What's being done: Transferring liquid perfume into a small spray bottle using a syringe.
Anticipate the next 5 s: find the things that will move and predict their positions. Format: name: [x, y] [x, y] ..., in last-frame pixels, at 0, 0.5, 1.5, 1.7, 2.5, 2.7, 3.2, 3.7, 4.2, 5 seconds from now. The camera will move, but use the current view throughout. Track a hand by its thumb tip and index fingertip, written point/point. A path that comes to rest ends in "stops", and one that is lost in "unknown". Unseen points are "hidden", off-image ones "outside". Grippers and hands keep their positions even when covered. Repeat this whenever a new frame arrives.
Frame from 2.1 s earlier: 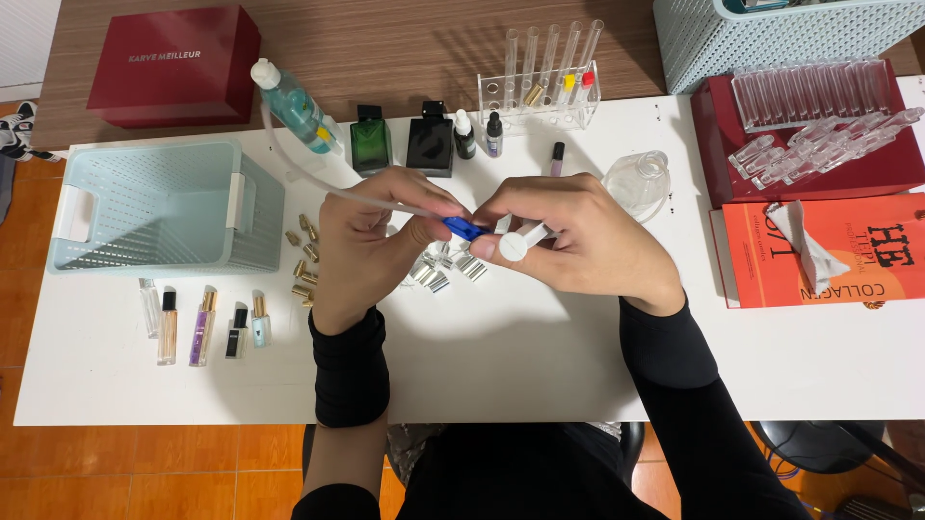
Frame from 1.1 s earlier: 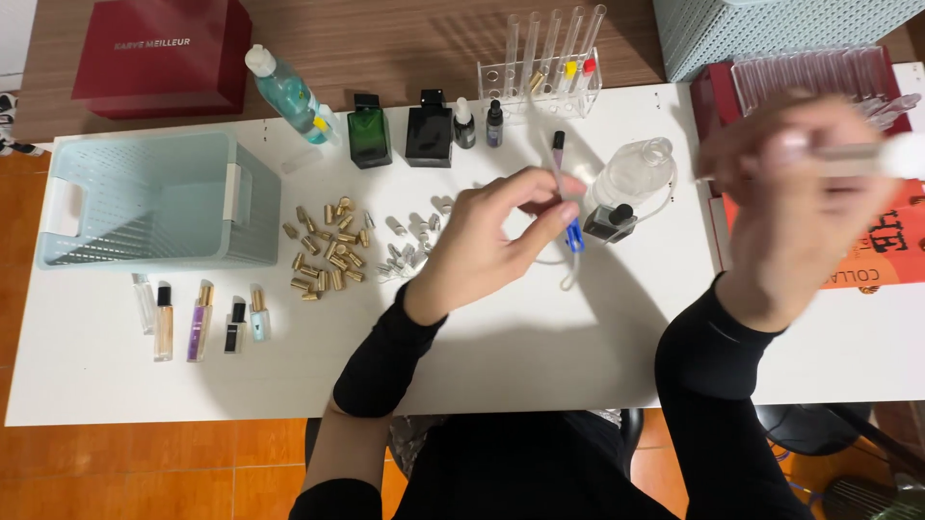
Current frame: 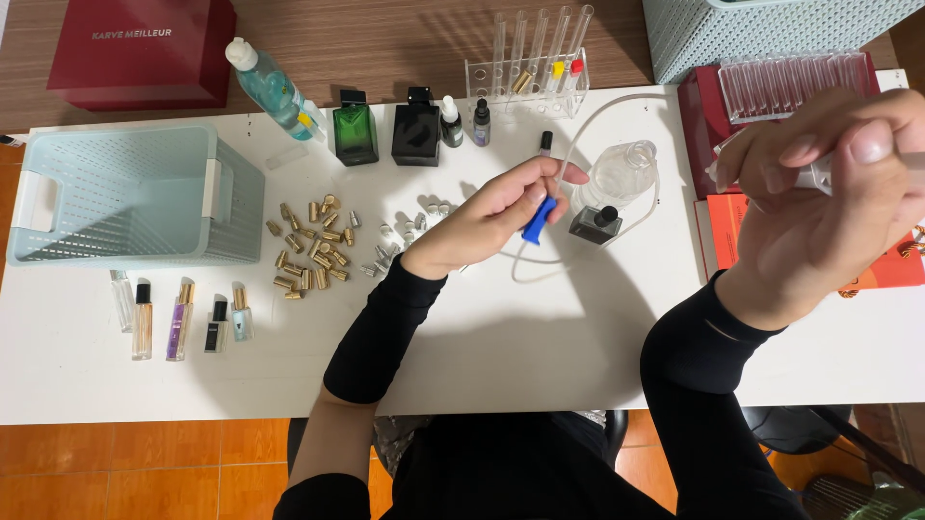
plastic syringe: [824, 173] [818, 176] [850, 165] [851, 162] [827, 108] [824, 101] [781, 95] [735, 93] [738, 83] [866, 156]
clear tube with blue clamp: [539, 220] [531, 211] [519, 221] stops
small clear glass spray bottle: hidden hidden [490, 208] [489, 207] [497, 186] [489, 182] [486, 186] [496, 185] [499, 184] [554, 203]
left hand: [549, 189]/[582, 185] [515, 214]/[542, 165] [491, 227]/[492, 199] [489, 221]/[488, 201] [503, 206]/[510, 171] [490, 205]/[496, 157] [492, 210]/[485, 170] [503, 210]/[498, 166] [506, 209]/[500, 169] [562, 229]/[561, 190]
right hand: [859, 141]/[807, 183] [856, 138]/[803, 183] [871, 166]/[840, 180] outside/[912, 162] [896, 82]/[867, 70] [923, 86]/[843, 107] outside/[802, 147] [832, 42]/[770, 109] [848, 33]/[763, 114] [858, 166]/[899, 159]

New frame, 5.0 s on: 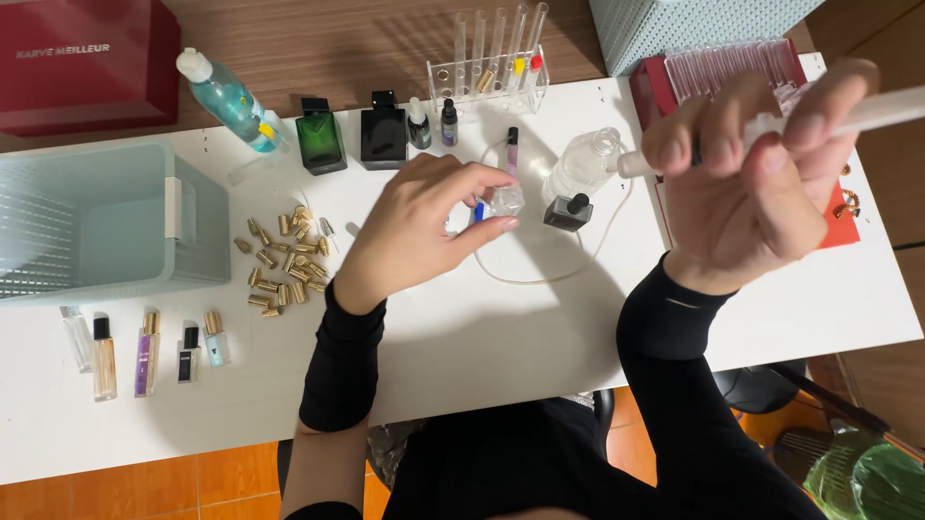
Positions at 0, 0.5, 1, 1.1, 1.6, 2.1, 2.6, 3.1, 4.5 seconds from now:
plastic syringe: [766, 133] [708, 123] [644, 111] [643, 108] [617, 135] [594, 158] [580, 160] [723, 103] [750, 97]
small clear glass spray bottle: [503, 199] [513, 200] [517, 200] [518, 200] [519, 205] [514, 214] [514, 213] [512, 208] [495, 230]
left hand: [513, 224]/[507, 186] [522, 222]/[515, 188] [525, 221]/[513, 189] [526, 220]/[515, 187] [528, 223]/[518, 190] [527, 229]/[519, 197] [526, 231]/[514, 198] [517, 221]/[513, 193] [481, 197]/[465, 160]
right hand: [760, 143]/[792, 133] [865, 68]/[730, 166] [755, 39]/[681, 136] [750, 40]/[680, 135] [697, 63]/[664, 147] [649, 80]/[652, 157] [620, 105]/[616, 137] [724, 115]/[763, 60] [788, 93]/[806, 46]

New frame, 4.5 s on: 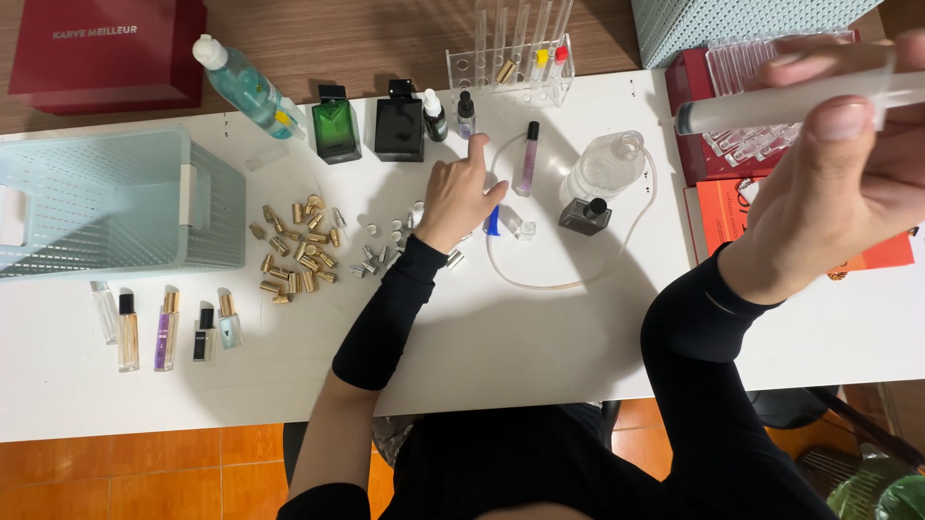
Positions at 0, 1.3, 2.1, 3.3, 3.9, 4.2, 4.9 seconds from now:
plastic syringe: [802, 103] [599, 121] [559, 163] [762, 131] [779, 111] [784, 105] [531, 186]
clear tube with blue clamp: [493, 222] [434, 247] [437, 231] [492, 175] [503, 173] [507, 176] [393, 196]
left hand: [499, 186]/[486, 146] [454, 155]/[465, 136] [459, 152]/[458, 135] [474, 164]/[501, 187] [499, 184]/[515, 176] [501, 201]/[512, 137] [479, 158]/[536, 163]
right hand: [847, 102]/[874, 49] [610, 127]/[630, 89] [537, 182]/[538, 134] [740, 142]/[740, 109] [776, 123]/[775, 94] [791, 119]/[785, 95] [555, 220]/[572, 169]

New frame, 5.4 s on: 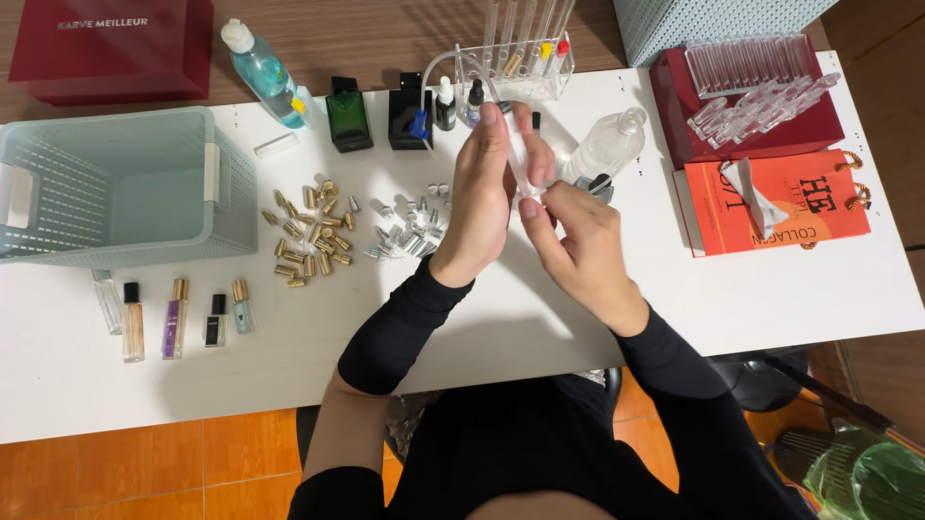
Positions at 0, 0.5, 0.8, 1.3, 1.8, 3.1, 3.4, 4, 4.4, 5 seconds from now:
plastic syringe: [519, 156] [509, 176] [506, 182] [512, 186] [534, 197] [708, 92] [696, 106] [671, 110] [667, 118] [686, 133]
clear tube with blue clamp: [419, 124] [411, 118] [411, 120] [412, 115] [408, 133] [541, 255] [528, 244] [526, 243] [521, 250] [521, 286]
left hand: [480, 108]/[532, 130] [475, 105]/[521, 135] [473, 110]/[518, 139] [489, 117]/[527, 147] [496, 123]/[544, 141] [554, 165]/[547, 155] [557, 161]/[551, 157] [556, 155]/[556, 163] [552, 161]/[553, 169] [551, 180]/[552, 201]
right hand: [528, 203]/[538, 214] [518, 240]/[524, 252] [514, 259]/[517, 272] [517, 262]/[515, 270] [549, 279]/[551, 267] [748, 96]/[705, 107] [839, 81]/[705, 145] [802, 61]/[700, 128] [801, 66]/[702, 135] [821, 85]/[712, 169]

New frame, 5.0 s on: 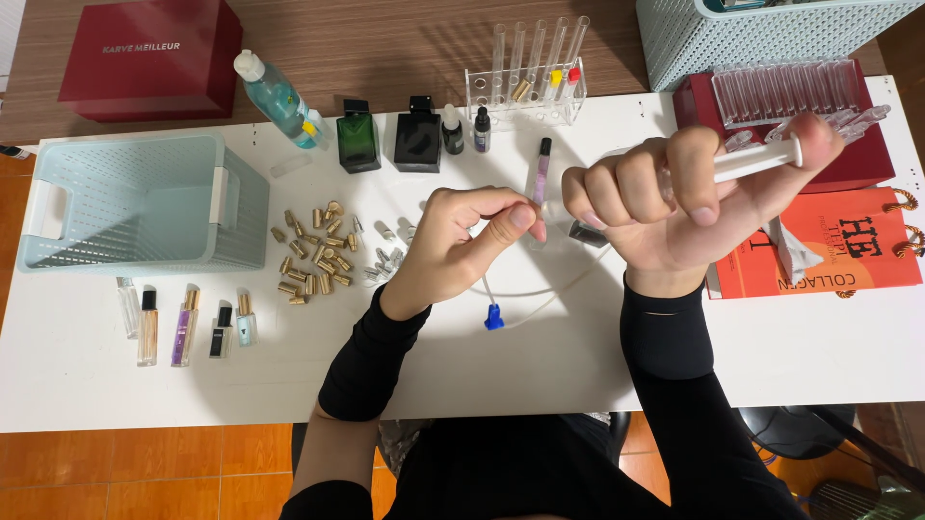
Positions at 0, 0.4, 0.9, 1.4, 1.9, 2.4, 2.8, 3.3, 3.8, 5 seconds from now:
plastic syringe: [679, 170] [701, 162] [516, 237] [514, 233] [532, 224] [540, 226] [538, 215] [553, 225] [758, 167] [798, 164]
clear tube with blue clamp: [494, 316] [483, 287] [478, 227] [473, 213] [474, 196] [478, 200] [481, 210] [497, 225] [528, 280] [518, 220]
left hand: [530, 212]/[535, 232] [456, 158]/[473, 182] [285, 127]/[321, 156] [235, 176]/[312, 153] [469, 204]/[464, 172] [451, 183]/[459, 165] [476, 204]/[473, 200] [490, 217]/[494, 212] [543, 268]/[565, 233] [520, 250]/[528, 209]
right hand: [831, 128]/[703, 211] [879, 169]/[689, 215] [484, 265]/[469, 207] [501, 239]/[482, 209] [514, 232]/[489, 195] [492, 231]/[487, 197] [483, 229]/[499, 217] [493, 248]/[522, 228] [748, 159]/[674, 176] [840, 139]/[735, 181]

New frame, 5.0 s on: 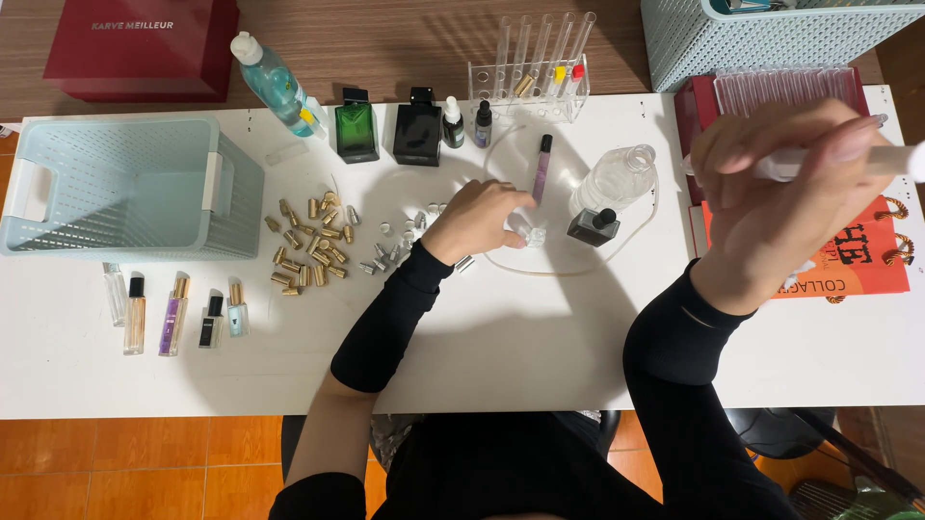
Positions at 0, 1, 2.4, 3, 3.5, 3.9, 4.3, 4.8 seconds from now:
plastic syringe: [809, 162] [829, 139] [750, 89] [750, 83] [750, 85] [750, 89] [768, 70] [793, 101]
small clear glass spray bottle: [526, 228] [540, 233] [548, 159] [546, 167] [547, 172] [550, 175] stops
left hand: [519, 245]/[528, 203] [542, 247]/[539, 225] [553, 182]/[555, 136] [550, 187]/[551, 142] [551, 194]/[554, 150] [556, 197]/[559, 154] [554, 200]/[555, 156] [556, 207]/[557, 163]
right hand: [856, 137]/[743, 178] [924, 71]/[861, 82] [876, 52]/[792, 114] [853, 46]/[775, 114] [857, 36]/[778, 116] [835, 36]/[785, 115] [885, 45]/[777, 103] [836, 83]/[797, 96]

